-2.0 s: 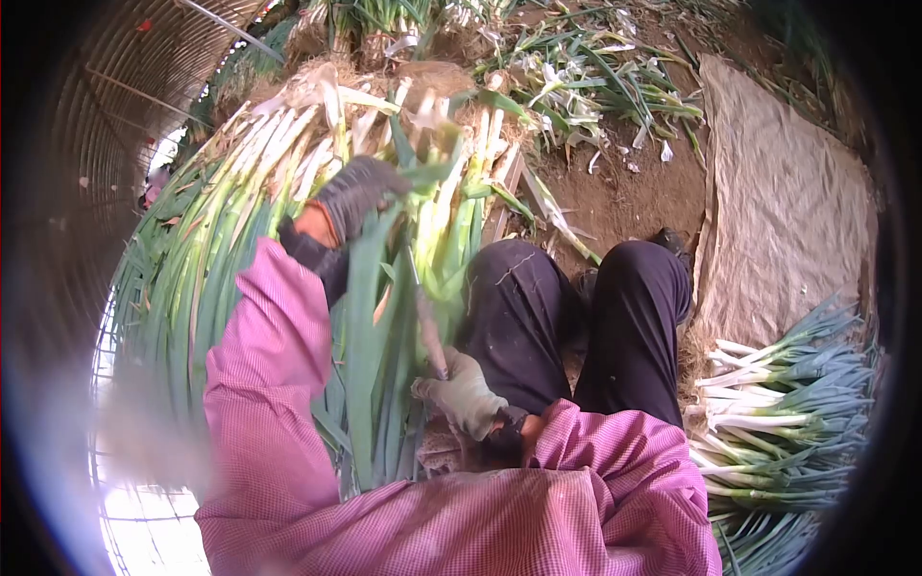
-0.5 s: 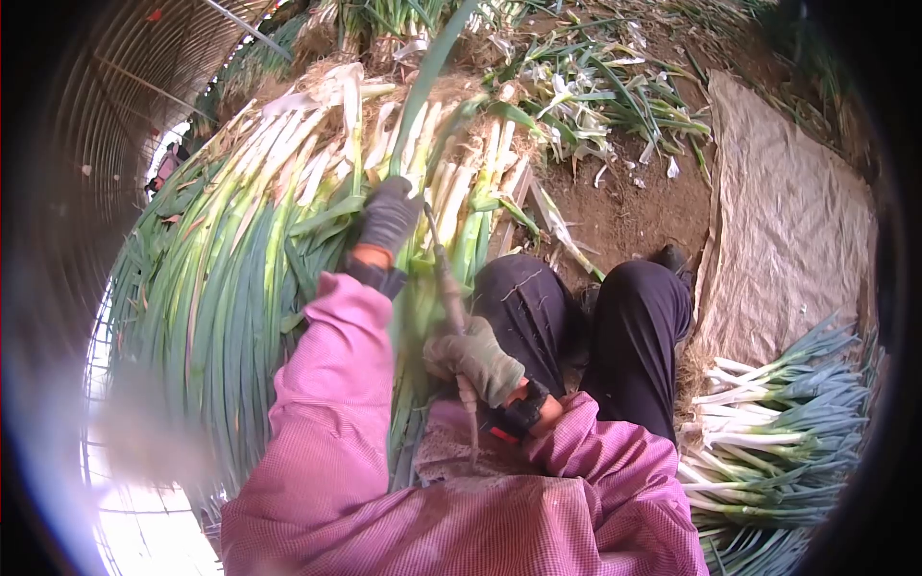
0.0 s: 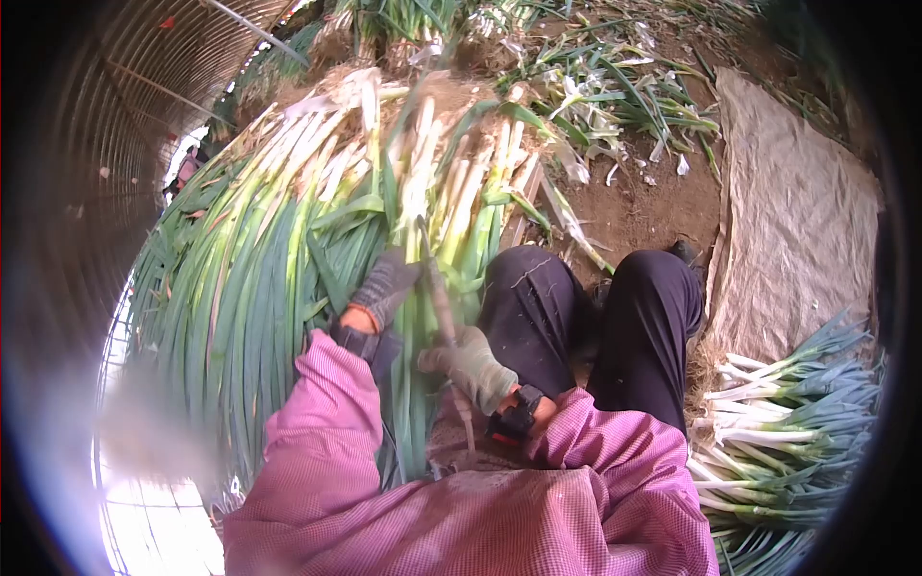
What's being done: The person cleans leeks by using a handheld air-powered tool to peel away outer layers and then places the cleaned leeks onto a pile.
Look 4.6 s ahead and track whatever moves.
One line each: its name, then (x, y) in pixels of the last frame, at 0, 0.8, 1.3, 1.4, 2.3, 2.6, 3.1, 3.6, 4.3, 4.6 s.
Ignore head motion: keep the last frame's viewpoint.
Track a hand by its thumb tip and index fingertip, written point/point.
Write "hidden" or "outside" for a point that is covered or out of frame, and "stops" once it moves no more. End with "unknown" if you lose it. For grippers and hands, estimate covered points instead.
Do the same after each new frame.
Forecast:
handheld air peeling tool: (441, 305) (425, 324) (414, 340) (412, 368) (448, 337) (441, 320) (435, 318) (446, 316) (500, 315) (463, 352)
leek with white stalk: (413, 209) (416, 287) (401, 307) (386, 307) (414, 321) (410, 323) (422, 342) (408, 331) (460, 253) (494, 276)
left hand: (419, 266)/(417, 259) (422, 411)/(401, 382) (397, 405)/(389, 387) (387, 395)/(381, 381) (417, 424)/(412, 412) (424, 429)/(407, 415) (425, 439)/(409, 431) (414, 435)/(400, 424) (446, 328)/(443, 319) (438, 345)/(421, 338)
right hand: (422, 360)/(429, 350) (407, 373)/(411, 363) (398, 388)/(400, 385) (398, 415)/(403, 400) (429, 399)/(437, 384) (429, 380)/(432, 366) (426, 369)/(429, 354) (437, 369)/(439, 365) (453, 364)/(459, 344) (431, 404)/(434, 390)

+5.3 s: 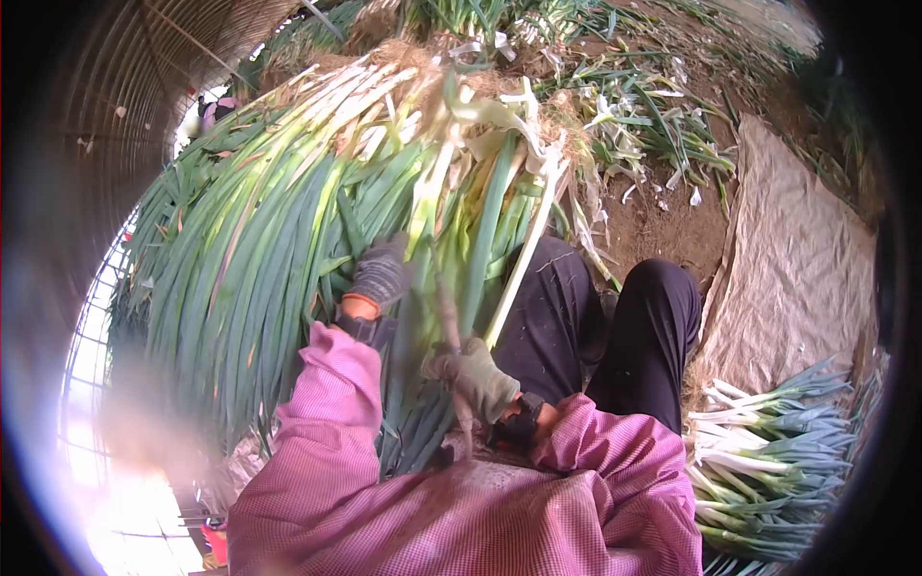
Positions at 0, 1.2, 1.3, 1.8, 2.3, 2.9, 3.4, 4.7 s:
handheld air peeling tool: (449, 320) (471, 306) (468, 306) (412, 288) (431, 340) (460, 327) (446, 341) (449, 315)
leek with white stalk: (424, 213) (437, 269) (430, 280) (401, 306) (396, 263) (433, 227) (434, 224) (423, 265)
left hand: (407, 263)/(400, 236) (425, 376)/(411, 357) (425, 404)/(406, 384) (409, 422)/(402, 407) (388, 365)/(405, 346) (417, 287)/(423, 268) (420, 269)/(429, 260) (416, 395)/(403, 367)
right hand: (425, 365)/(431, 359) (444, 356)/(446, 344) (441, 356)/(445, 346) (399, 338)/(408, 335) (414, 389)/(421, 377) (433, 378)/(441, 360) (427, 391)/(437, 378) (421, 361)/(429, 351)

